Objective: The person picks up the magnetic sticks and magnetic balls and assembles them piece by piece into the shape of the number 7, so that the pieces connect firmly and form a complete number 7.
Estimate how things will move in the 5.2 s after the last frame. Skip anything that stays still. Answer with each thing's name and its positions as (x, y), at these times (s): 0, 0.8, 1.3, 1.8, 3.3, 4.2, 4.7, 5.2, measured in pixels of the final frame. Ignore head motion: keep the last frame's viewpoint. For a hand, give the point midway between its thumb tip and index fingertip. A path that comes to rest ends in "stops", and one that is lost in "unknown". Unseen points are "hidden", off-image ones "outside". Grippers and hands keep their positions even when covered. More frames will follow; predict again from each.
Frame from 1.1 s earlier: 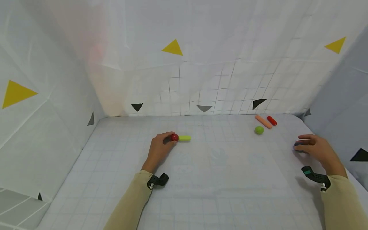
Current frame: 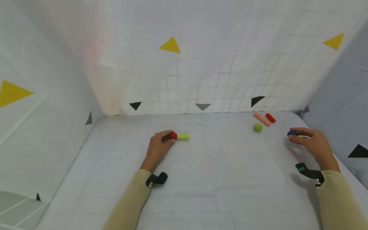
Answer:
dark blue magnetic ball: (292, 134) (290, 132) (286, 129) (281, 128) (261, 127) (248, 126) (242, 126) (234, 127)
right hand: (294, 133) (292, 132) (288, 129) (283, 128) (263, 126) (251, 125) (244, 127) (237, 127)

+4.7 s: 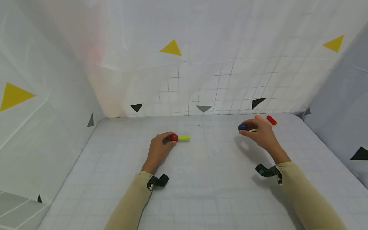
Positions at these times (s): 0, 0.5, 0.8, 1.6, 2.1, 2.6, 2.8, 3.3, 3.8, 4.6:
dark blue magnetic ball: (243, 128) (235, 129) (231, 129) (222, 130) (217, 131) (213, 132) (212, 132) (207, 133) (202, 135) (197, 138)
right hand: (245, 128) (238, 129) (234, 129) (225, 130) (220, 132) (216, 133) (214, 133) (209, 134) (204, 136) (199, 139)

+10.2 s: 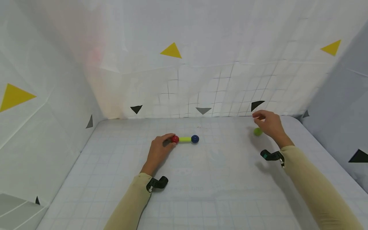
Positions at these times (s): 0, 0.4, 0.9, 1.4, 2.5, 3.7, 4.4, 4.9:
right hand: (258, 118) (260, 116) (263, 120) (261, 123) (266, 128) (267, 129) (265, 125) (260, 123)

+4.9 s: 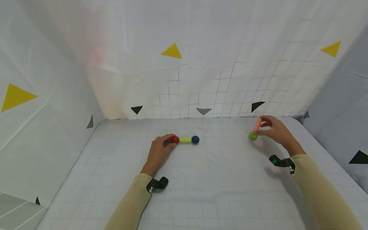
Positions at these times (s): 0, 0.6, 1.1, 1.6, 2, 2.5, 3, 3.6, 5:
peach magnetic stick: (257, 126) (251, 126) (247, 126) (241, 126) (236, 127) (230, 131) (224, 134) (217, 140) (205, 150)
right hand: (260, 124) (253, 124) (250, 125) (244, 125) (239, 126) (233, 130) (227, 133) (220, 139) (208, 150)

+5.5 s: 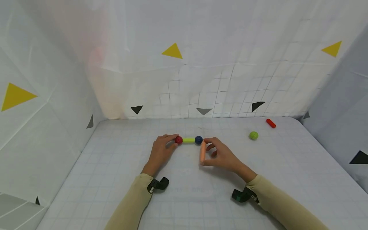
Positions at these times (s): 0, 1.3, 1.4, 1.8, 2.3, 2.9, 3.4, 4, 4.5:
peach magnetic stick: (203, 153) (198, 153) stops
left hand: (181, 140) (181, 140) (181, 140) (181, 140) (181, 141) (181, 140) (181, 140) (180, 135) (195, 145)
right hand: (205, 151) (201, 153) stops

